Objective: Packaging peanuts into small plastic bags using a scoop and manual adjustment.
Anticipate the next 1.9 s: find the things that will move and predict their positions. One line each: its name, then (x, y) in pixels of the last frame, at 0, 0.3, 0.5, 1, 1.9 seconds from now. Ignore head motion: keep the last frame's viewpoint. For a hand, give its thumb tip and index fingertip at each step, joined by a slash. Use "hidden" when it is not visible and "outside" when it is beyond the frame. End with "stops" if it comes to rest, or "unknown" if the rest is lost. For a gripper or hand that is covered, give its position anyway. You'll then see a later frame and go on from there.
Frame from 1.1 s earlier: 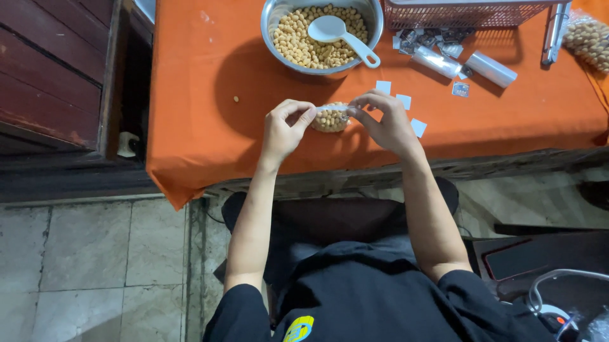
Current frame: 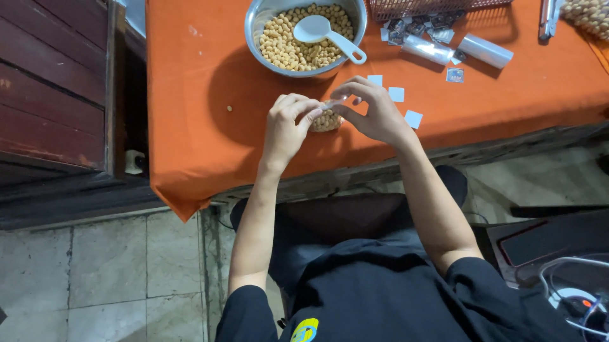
left hand: (321, 110)/(320, 106) (320, 110)/(318, 103) (317, 108)/(312, 103) (309, 114)/(298, 97) (313, 109)/(312, 87)
right hand: (335, 107)/(334, 99) (336, 109)/(335, 102) (337, 109)/(337, 105) (372, 94)/(371, 78) (450, 45)/(448, 45)

